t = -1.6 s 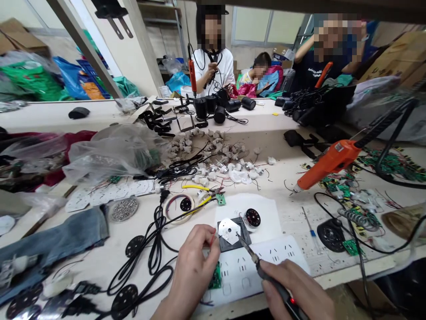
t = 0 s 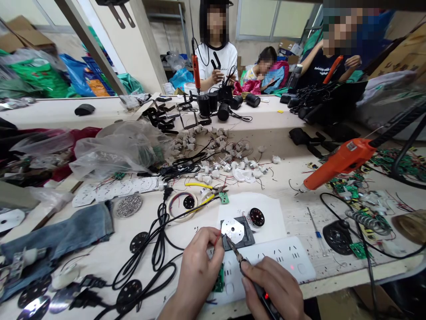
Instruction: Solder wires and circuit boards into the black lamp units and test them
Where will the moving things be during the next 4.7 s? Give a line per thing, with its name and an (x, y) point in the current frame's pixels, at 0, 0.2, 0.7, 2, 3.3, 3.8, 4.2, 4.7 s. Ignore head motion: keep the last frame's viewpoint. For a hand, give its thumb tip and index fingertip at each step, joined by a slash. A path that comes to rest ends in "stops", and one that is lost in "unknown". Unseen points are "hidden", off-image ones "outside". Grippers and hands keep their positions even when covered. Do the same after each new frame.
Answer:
soldering iron: (256, 283) (265, 281) (275, 279) (273, 283) (262, 278) (259, 281) (277, 278) (299, 277)
left hand: (218, 238)/(218, 250) (218, 238)/(218, 250) (219, 237)/(220, 245) (221, 240)/(222, 248) (219, 242)/(222, 248) (218, 242)/(222, 248) (218, 242)/(222, 248) (223, 231)/(220, 234)
right hand: (252, 278)/(243, 269) (258, 276)/(251, 265) (268, 274)/(262, 263) (266, 276)/(258, 266) (254, 271)/(247, 263) (253, 274)/(244, 269) (273, 275)/(264, 264) (293, 277)/(289, 265)

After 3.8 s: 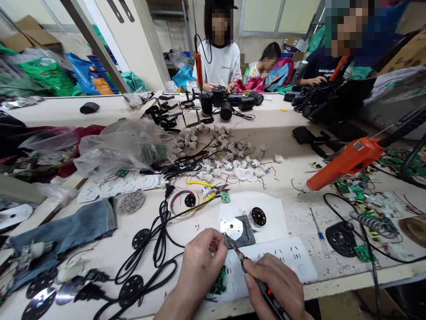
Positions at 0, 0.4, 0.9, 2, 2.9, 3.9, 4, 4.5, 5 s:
soldering iron: (260, 281) (277, 279) (300, 278) (306, 286) (271, 271) (264, 269) (267, 272) (276, 278) (267, 280)
small motor with black perforated disc: (258, 217) (258, 217) (258, 217) (227, 204) (222, 210) stops
left hand: (218, 241)/(223, 247) (219, 240)/(222, 247) (223, 230)/(221, 233) (217, 203)/(216, 204) (223, 242)/(228, 248) (218, 237)/(223, 243) stops
right hand: (253, 274)/(244, 268) (273, 275)/(265, 264) (294, 278)/(290, 266) (300, 283)/(295, 275) (262, 265)/(256, 253) (256, 262)/(248, 247) (258, 267)/(250, 252) (266, 275)/(258, 260) (259, 276)/(252, 264)

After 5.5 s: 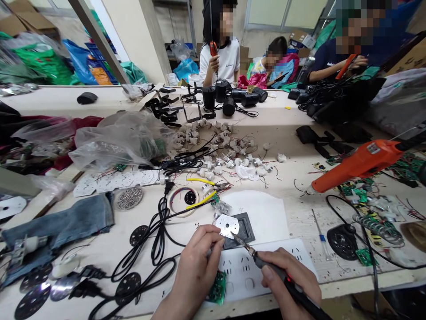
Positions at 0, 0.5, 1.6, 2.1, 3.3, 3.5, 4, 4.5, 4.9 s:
soldering iron: (276, 271) (275, 268) (259, 267) (264, 268) (271, 282) (268, 282) (265, 276) (260, 286) (272, 284)
right hand: (266, 266)/(258, 259) (260, 262)/(253, 249) (251, 258)/(244, 248) (256, 261)/(249, 253) (262, 280)/(254, 275) (258, 280)/(251, 275) (255, 276)/(248, 273) (255, 282)/(246, 281) (266, 278)/(256, 278)

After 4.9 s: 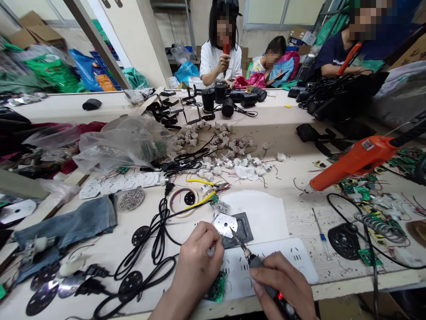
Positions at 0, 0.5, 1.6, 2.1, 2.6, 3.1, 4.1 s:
soldering iron: (268, 283) (275, 287) (281, 287) (275, 289) (268, 287) (270, 290) (266, 296)
white LED plate: (225, 225) (225, 225) (226, 228) (225, 226) (229, 231) stops
left hand: (216, 236)/(222, 245) (219, 245)/(226, 240) (218, 243)/(226, 245) (215, 241)/(223, 241) (218, 246)/(225, 247) stops
right hand: (262, 277)/(252, 277) (267, 280)/(256, 279) (268, 275)/(258, 271) (263, 278)/(253, 273) (259, 279)/(249, 275) (260, 282)/(251, 279) (260, 289)/(251, 288)

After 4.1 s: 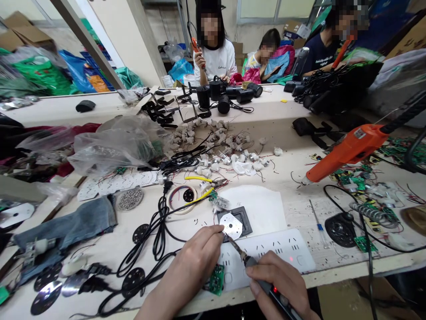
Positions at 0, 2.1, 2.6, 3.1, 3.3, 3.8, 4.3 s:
soldering iron: (264, 283) outside (416, 246) (420, 255) stops
green circuit board with wires: (215, 280) (215, 280) (215, 280) (209, 274) (208, 298) (219, 296) (227, 294)
white LED plate: (230, 226) (231, 226) (231, 226) (226, 236) (226, 246) (234, 242) (240, 238)
small motor with black perforated disc: (221, 204) (221, 204) (221, 204) (215, 212) (213, 221) (220, 221) (226, 221)
bundled black power cord: (161, 226) hidden (159, 224) (153, 217) (165, 252) (274, 302) (332, 215)
right hand: (259, 278)/(250, 277) outside (411, 231)/(411, 220) unknown

